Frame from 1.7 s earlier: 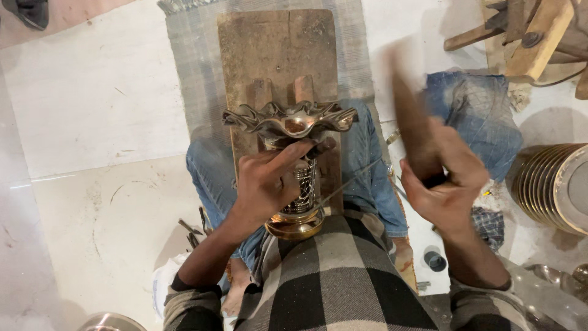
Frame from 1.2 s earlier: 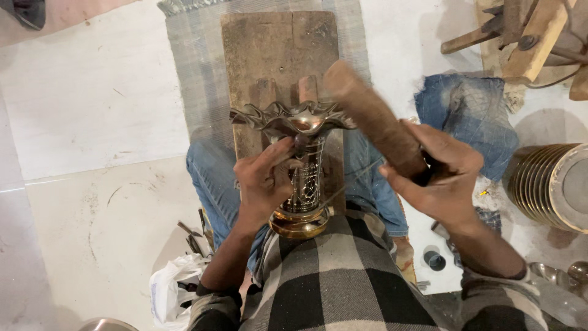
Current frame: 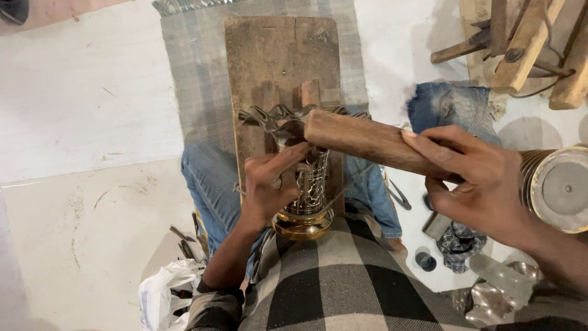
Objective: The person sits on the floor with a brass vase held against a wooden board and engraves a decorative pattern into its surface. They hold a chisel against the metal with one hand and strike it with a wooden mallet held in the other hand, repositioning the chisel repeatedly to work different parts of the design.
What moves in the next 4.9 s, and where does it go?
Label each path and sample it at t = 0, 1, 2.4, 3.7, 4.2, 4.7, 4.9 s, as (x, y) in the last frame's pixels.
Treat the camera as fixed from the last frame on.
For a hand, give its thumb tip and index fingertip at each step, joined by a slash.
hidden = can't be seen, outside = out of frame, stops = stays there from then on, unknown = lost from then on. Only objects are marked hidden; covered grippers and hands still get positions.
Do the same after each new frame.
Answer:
wooden stick mallet: (379, 144) (443, 142) (408, 139) (412, 157) (492, 123) (420, 129) (455, 90)
small dark metal chisel: (314, 153) (331, 147) (324, 143) (334, 138) (342, 139) (323, 126) (325, 124)
left hand: (287, 167)/(306, 142) (299, 158)/(322, 135) (306, 151)/(315, 136) (309, 154)/(327, 135) (313, 152)/(328, 132) (310, 141)/(311, 129) (305, 142)/(313, 127)
right hand: (433, 178)/(407, 133) (438, 184)/(462, 141) (449, 175)/(435, 130) (460, 192)/(444, 153) (450, 174)/(460, 146) (432, 182)/(442, 131) (443, 162)/(440, 126)

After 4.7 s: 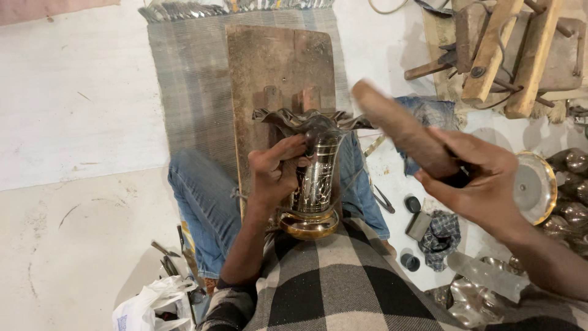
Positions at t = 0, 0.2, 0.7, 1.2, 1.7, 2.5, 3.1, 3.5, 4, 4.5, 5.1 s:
wooden stick mallet: (409, 133) (438, 98) (397, 132) (394, 146) (393, 148) (425, 130) (405, 118) (387, 117) (405, 119) (400, 131) (413, 141)
small dark metal chisel: (314, 133) (315, 132) (318, 141) (318, 148) (319, 151) (334, 138) (316, 139) (319, 139) (322, 142) (322, 146) (329, 143)
left hand: (301, 148)/(303, 137) (296, 149)/(304, 135) (301, 147)/(313, 138) (299, 150)/(314, 138) (301, 151)/(315, 140) (308, 156)/(323, 136) (305, 146)/(310, 135) (312, 150)/(313, 133) (311, 147)/(317, 136) (309, 150)/(319, 139) (308, 153)/(323, 138)
right hand: (421, 181)/(430, 134) (429, 163)/(428, 129) (444, 165)/(424, 126) (448, 172)/(424, 144) (448, 171)/(424, 146) (442, 165)/(455, 132) (436, 161)/(427, 111) (438, 155)/(416, 106) (455, 154)/(430, 110) (467, 161)/(429, 122) (456, 171)/(437, 129)

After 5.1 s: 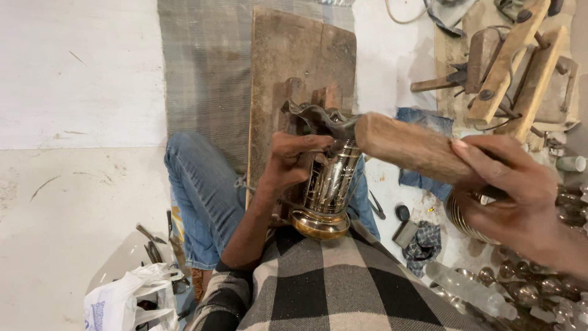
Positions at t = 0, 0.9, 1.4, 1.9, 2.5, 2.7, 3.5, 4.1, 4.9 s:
wooden stick mallet: (426, 154) (428, 141) (421, 107) (412, 127) (421, 135) (422, 134) (426, 135) (394, 178) (376, 184)
small dark metal chisel: (334, 144) (324, 138) (326, 139) (329, 145) (329, 145) (331, 145) (334, 142) (365, 152) (325, 156)
left hand: (311, 152)/(330, 139) (318, 142)/(326, 128) (320, 146)/(326, 129) (321, 148)/(330, 135) (321, 148)/(329, 138) (323, 148)/(330, 138) (323, 145)/(334, 131) (340, 170)/(354, 142) (288, 165)/(316, 148)
right hand: (461, 188)/(455, 146) (476, 183)/(457, 132) (461, 165)/(447, 91) (480, 165)/(441, 124) (474, 176)/(439, 119) (478, 173)/(447, 123) (495, 168)/(453, 118) (372, 188)/(368, 173) (372, 218)/(390, 187)

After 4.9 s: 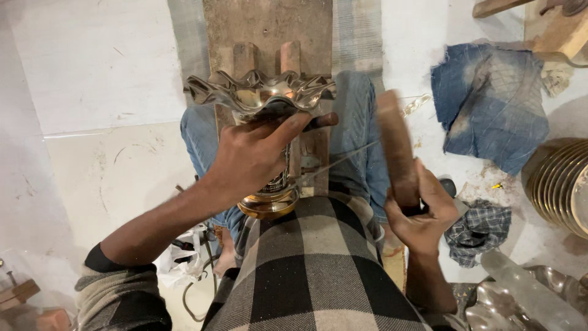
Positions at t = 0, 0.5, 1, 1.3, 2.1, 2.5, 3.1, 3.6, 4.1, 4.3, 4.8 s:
wooden stick mallet: (398, 152) (412, 147) (393, 150) (390, 150) (441, 125) (420, 125) (459, 106) (459, 106) (470, 92) (486, 88) (490, 88)
small dark metal chisel: (321, 121) (320, 123) (326, 124) (330, 123) (347, 115) (348, 109) (357, 98) (357, 91) (364, 78) (364, 82) (371, 79)
left hand: (281, 134)/(306, 113) (285, 138)/(307, 114) (283, 145)/(308, 115) (287, 142)/(315, 112) (300, 123)/(332, 103) (309, 121)/(338, 95) (314, 114)/(344, 88) (317, 105)/(345, 78) (323, 101)/(350, 73) (328, 98)/(355, 69) (329, 94)/(360, 69)
right hand: (392, 191)/(414, 156) (397, 188)/(413, 155) (394, 191)/(406, 155) (399, 182)/(413, 150) (417, 170)/(432, 132) (433, 158)/(458, 115) (451, 151)/(472, 105) (464, 149)/(478, 96) (480, 138)/(494, 82) (484, 136)/(496, 87) (503, 135)/(519, 76)

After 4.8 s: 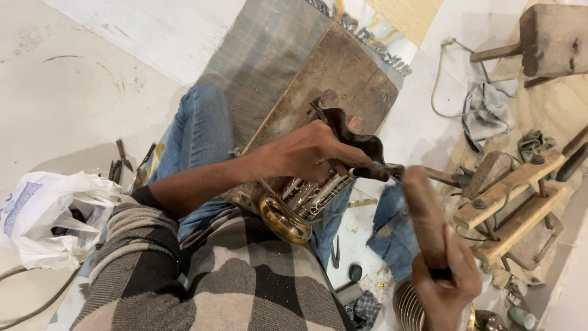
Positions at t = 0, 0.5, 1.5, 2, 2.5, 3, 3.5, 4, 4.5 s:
wooden stick mallet: (427, 223) (410, 226) (392, 223) (388, 218) (401, 211) (402, 201) (474, 156) (469, 219) (395, 170)
small dark metal chisel: (370, 174) (353, 180) (341, 180) (333, 174) (335, 172) (314, 141) (293, 110) (259, 135) (324, 150)
engraved brass vase with ruffled rim: (315, 181) (315, 181) (315, 181) (315, 181) (315, 181) (315, 181) (324, 178) (327, 183) (304, 172)
left hand: (330, 162)/(371, 164) (319, 172)/(356, 172) (314, 171)/(342, 170) (314, 168)/(336, 165) (323, 169)/(339, 163) (327, 159)/(344, 160) (300, 126)/(303, 112) (266, 157)/(268, 133) (310, 161)/(326, 142)
right hand: (420, 256)/(447, 227) (419, 271)/(439, 237) (420, 273)/(434, 243) (426, 270)/(428, 236) (437, 261)/(434, 222) (440, 257)/(431, 204) (410, 196)/(418, 205) (439, 207)/(443, 193) (410, 158)/(407, 147)

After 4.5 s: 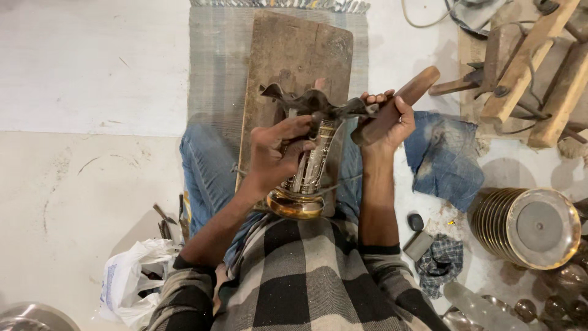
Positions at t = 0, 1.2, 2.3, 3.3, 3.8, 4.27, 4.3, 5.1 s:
wooden stick mallet: (396, 106) (400, 162) (384, 154) (376, 164) (388, 147) (382, 154) (382, 154) (414, 162)
small dark metal chisel: (314, 124) (330, 146) (317, 144) (323, 146) (318, 142) (315, 145) (316, 145) (322, 147)
left hand: (308, 141)/(311, 117) (296, 158)/(327, 135) (295, 150)/(316, 132) (285, 161)/(315, 134) (284, 156)/(311, 130) (287, 161)/(312, 133) (288, 162)/(312, 133) (289, 160)/(316, 138)
right hand: (404, 85)/(397, 77) (416, 203)/(418, 159) (416, 191)/(414, 141) (373, 198)/(393, 164) (414, 181)/(424, 138) (415, 191)/(415, 143) (415, 191)/(415, 144) (412, 203)/(419, 161)

